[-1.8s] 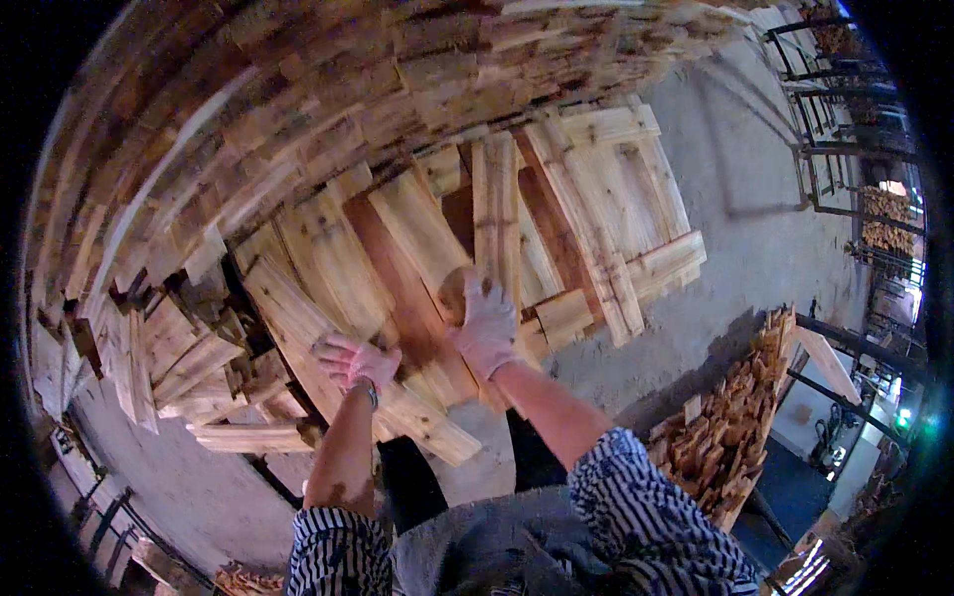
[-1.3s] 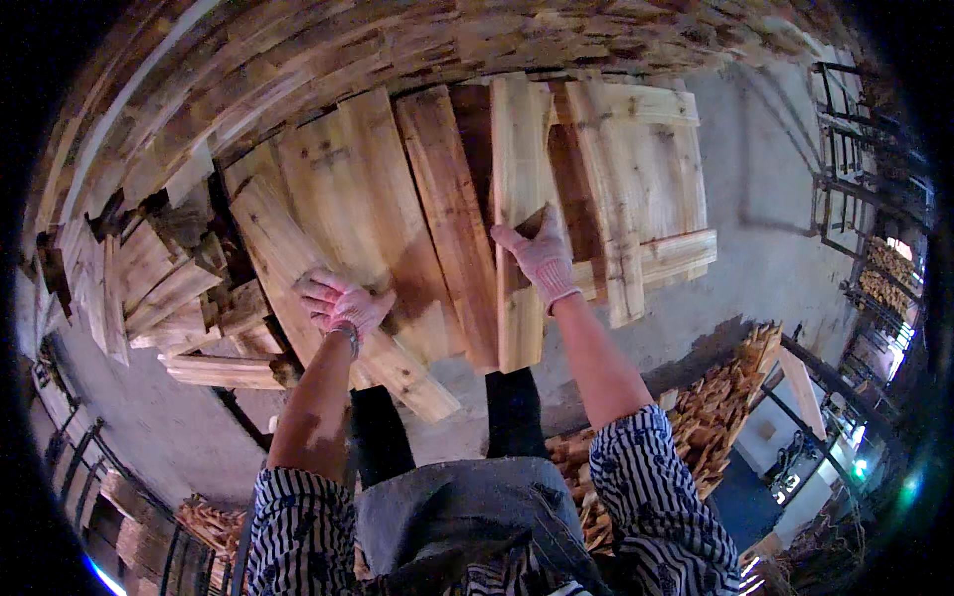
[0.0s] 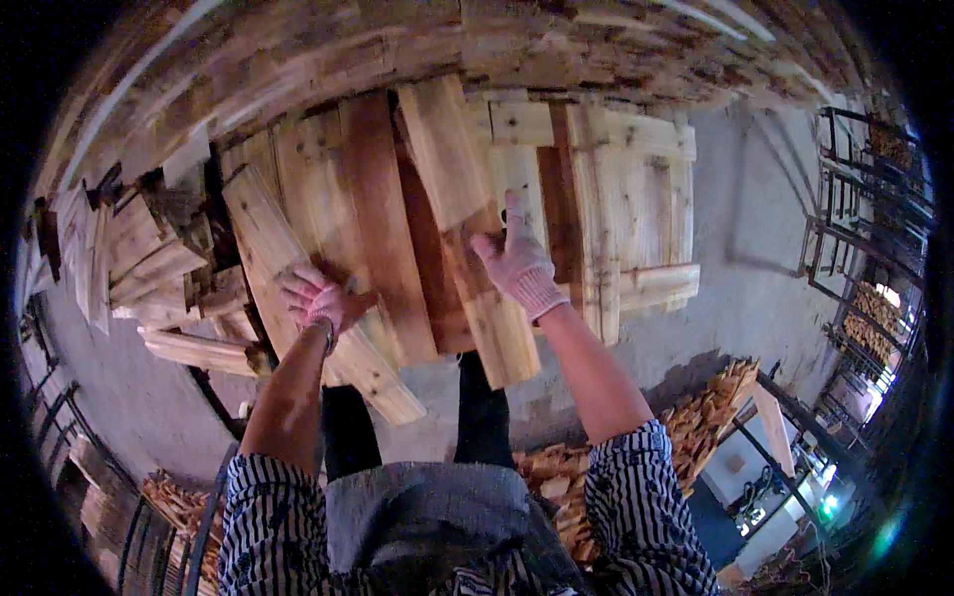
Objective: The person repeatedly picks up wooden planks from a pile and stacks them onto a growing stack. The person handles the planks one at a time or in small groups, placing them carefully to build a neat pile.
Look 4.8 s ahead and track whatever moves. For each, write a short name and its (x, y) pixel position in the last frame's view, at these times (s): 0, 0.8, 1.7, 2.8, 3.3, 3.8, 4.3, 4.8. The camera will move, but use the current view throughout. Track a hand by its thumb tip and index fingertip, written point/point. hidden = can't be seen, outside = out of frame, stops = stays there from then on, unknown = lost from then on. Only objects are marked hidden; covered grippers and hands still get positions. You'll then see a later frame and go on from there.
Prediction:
bundle of pale wooden planks: (470, 231) (437, 229) (519, 222) (562, 224) (574, 229) hidden hidden hidden
bundle of reddish and pale planks: (201, 350) (201, 350) (201, 350) (201, 350) (201, 350) (187, 353) (210, 340) (209, 384)
left hand: (376, 298)/(294, 266) (339, 292)/(305, 261) (372, 307)/(303, 265) (370, 295)/(299, 268) (399, 285)/(329, 246) (219, 363)/(232, 371) (224, 347)/(239, 336) (220, 395)/(238, 384)
right hand: (469, 245)/(513, 199) (411, 280)/(464, 229) (483, 255)/(528, 211) (540, 259)/(566, 215) (558, 238)/(581, 205) (250, 354)/(240, 337) (258, 316)/(259, 300) (243, 368)/(255, 357)

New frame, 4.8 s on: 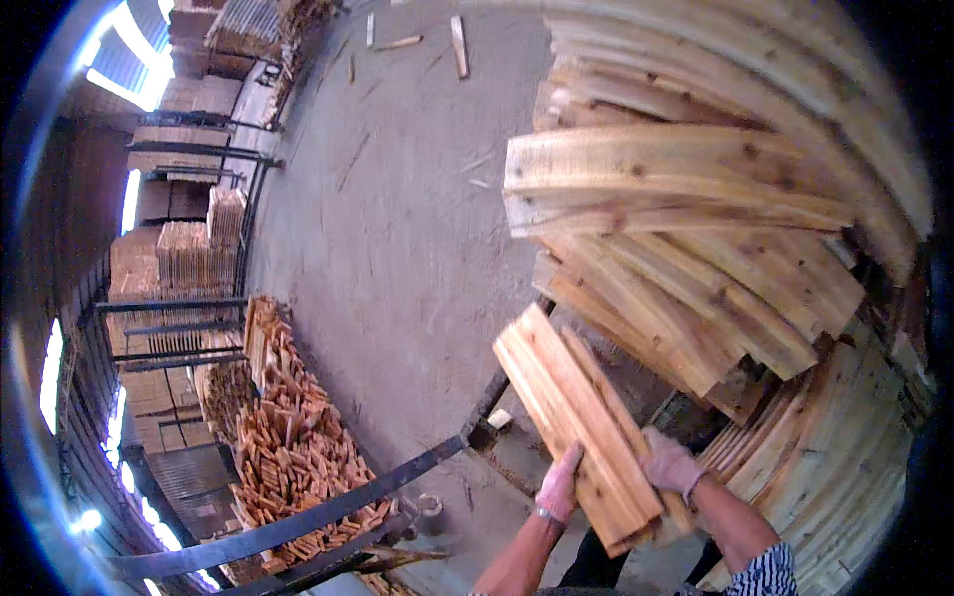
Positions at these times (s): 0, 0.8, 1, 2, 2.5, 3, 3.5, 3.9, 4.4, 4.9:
bundle of reddish and pale planks: (584, 429) (805, 527) hidden (831, 505) (847, 511) (859, 519) hidden hidden hidden hidden
left hand: (575, 446)/(586, 442) outside/(747, 565) outside/(817, 553) (812, 487)/(807, 440) (792, 468)/(782, 446) (791, 485)/(792, 445) (791, 483)/(787, 437) (777, 469)/(771, 426) (784, 467)/(784, 431) (817, 547)/(829, 523)
right hand: (638, 450)/(646, 445) outside/(815, 560) unknown

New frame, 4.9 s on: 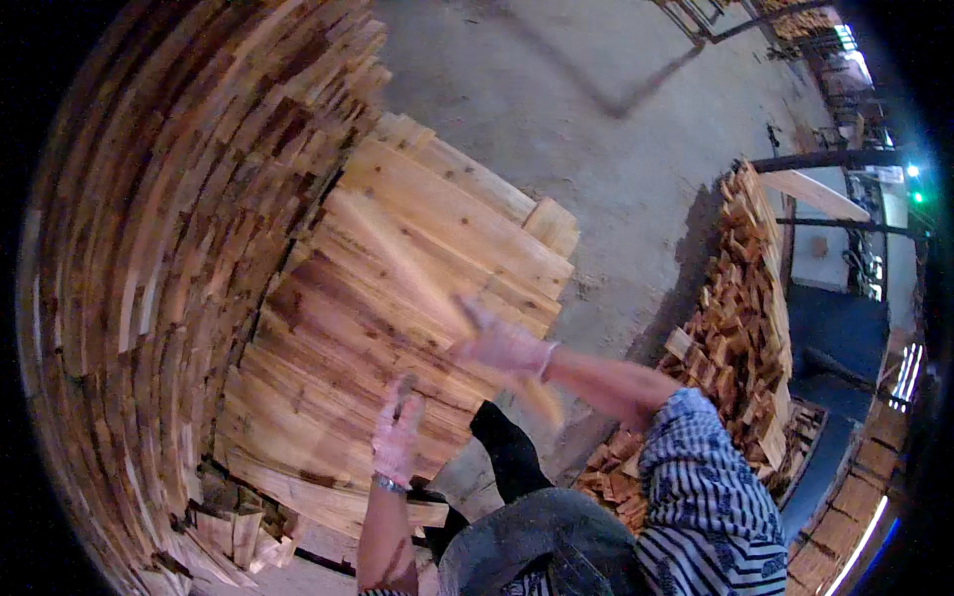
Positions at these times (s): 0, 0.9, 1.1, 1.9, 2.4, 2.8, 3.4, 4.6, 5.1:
long pale wooden plank: (328, 501) (328, 501) (328, 501) (311, 493) (343, 484) (532, 424) (524, 392) (349, 452) (357, 442)
bundle of reddish and pale planks: (444, 305) (481, 180) (505, 179) (481, 179) stops
left hand: (410, 412)/(390, 387) (424, 413)/(357, 395) (424, 408)/(365, 386) (329, 512)/(329, 512) (339, 498)/(336, 496) (366, 465)/(328, 467) (357, 450)/(323, 448) (294, 559)/(265, 567) (231, 547)/(197, 546)
right hand: (447, 357)/(458, 295) (496, 177)/(522, 167) (522, 184)/(530, 165) (343, 495)/(316, 466) (378, 510)/(371, 469) (524, 402)/(522, 398) (494, 375)/(509, 363) (390, 454)/(353, 417) (395, 454)/(357, 415)

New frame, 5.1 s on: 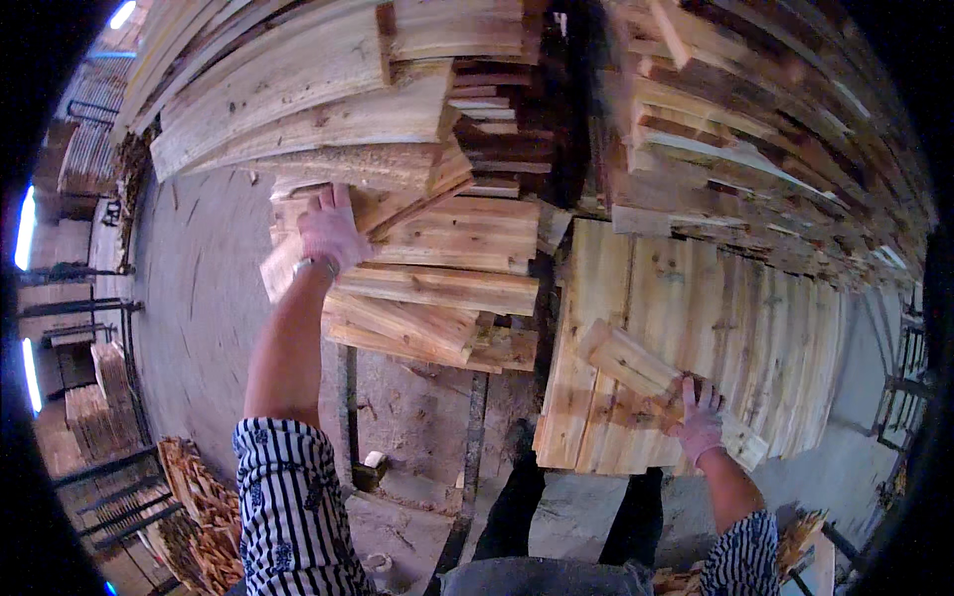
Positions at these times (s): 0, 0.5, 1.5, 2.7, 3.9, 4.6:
long pale wooden plank: (678, 395) (679, 395) (754, 421) (786, 317) (785, 326) (785, 326)
wide pale wooden plank: (358, 216) (458, 299) (661, 292) (635, 269) (658, 265) (658, 265)
knotty tan wooden plank: hidden hidden hidden hidden (466, 492) (606, 474)
knotty pinkish wooden plank: (444, 234) (444, 234) (444, 234) hidden (388, 224) (715, 407)
left hand: (370, 253)/(335, 186) (443, 356)/(412, 292) (671, 298)/(677, 264) (656, 285)/(665, 246) (479, 522)/(436, 479) (623, 480)/(635, 452)
right hand: (664, 431)/(689, 381) (667, 423)/(679, 381) (750, 443)/(757, 410) (780, 330)/(773, 309) (500, 254)/(476, 204) (744, 446)/(755, 401)

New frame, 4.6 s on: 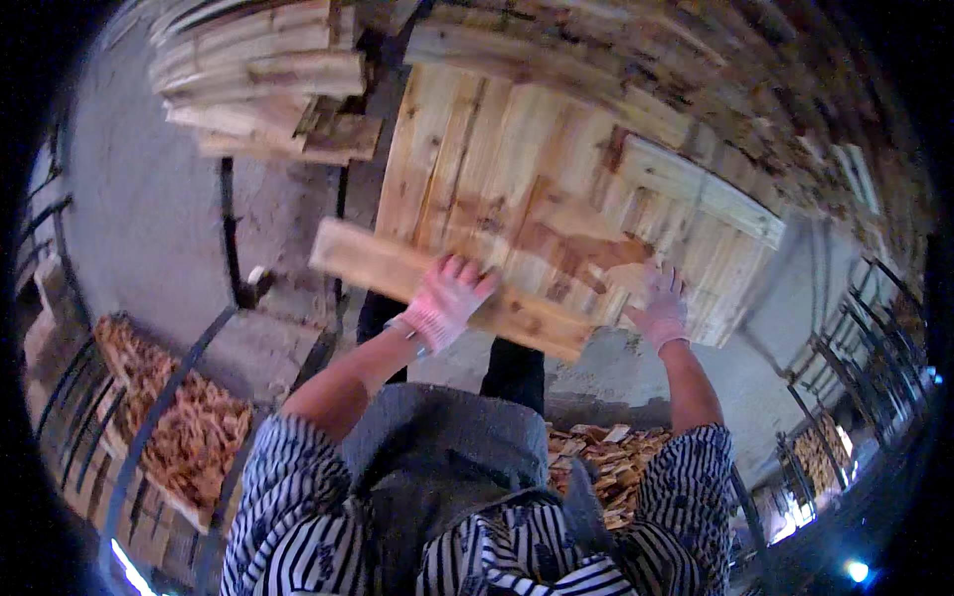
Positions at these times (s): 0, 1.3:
knotty tan wooden plank: (452, 291) (509, 281)
knotty pinkish wooden plank: (604, 250) (665, 316)
left hand: (471, 301)/(488, 271) (493, 295)/(515, 247)
right hand: (634, 309)/(654, 261) (660, 315)/(657, 289)

